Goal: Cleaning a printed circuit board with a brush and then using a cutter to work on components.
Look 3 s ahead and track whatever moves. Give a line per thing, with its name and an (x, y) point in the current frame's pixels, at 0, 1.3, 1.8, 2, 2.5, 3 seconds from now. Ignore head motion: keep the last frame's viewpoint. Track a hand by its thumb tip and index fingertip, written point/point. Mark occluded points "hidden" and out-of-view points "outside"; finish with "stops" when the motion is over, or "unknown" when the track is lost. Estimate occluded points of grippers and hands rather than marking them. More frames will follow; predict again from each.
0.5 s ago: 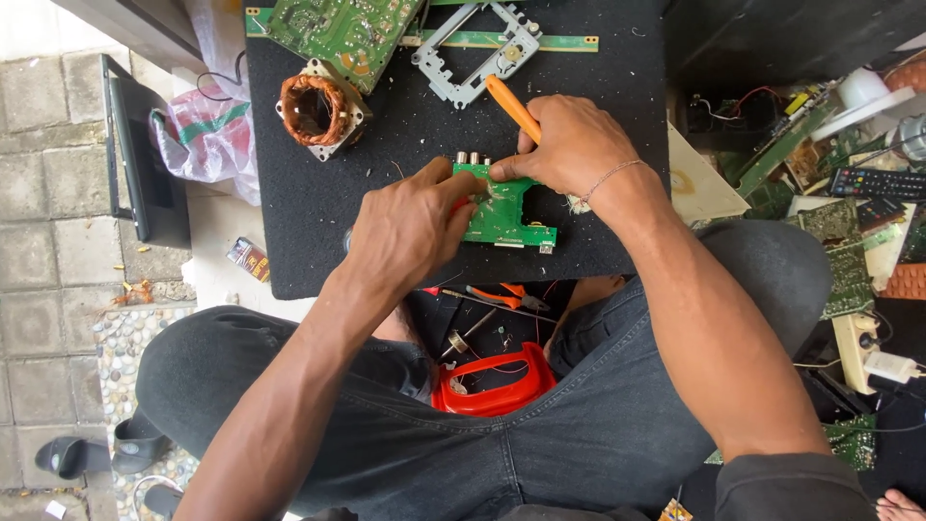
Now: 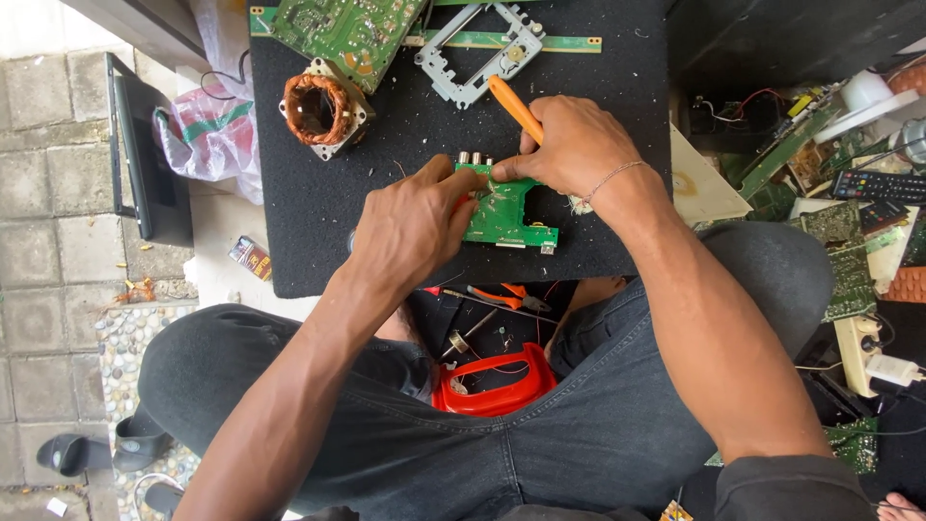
orange-handled brush: (530, 126) (511, 134) (518, 124) (538, 94) (589, 73) (555, 119)
red-handled cutter: (462, 208) (434, 189) stops
left hand: (466, 201)/(469, 185) (457, 192)/(420, 152) (457, 193)/(421, 151) (461, 194)/(422, 154) (455, 193)/(418, 154) (460, 195)/(417, 186)
right hand: (497, 179)/(539, 160) (509, 150)/(496, 131) (512, 139)/(504, 120) (530, 98)/(527, 91) (585, 77)/(588, 62) (526, 147)/(545, 134)

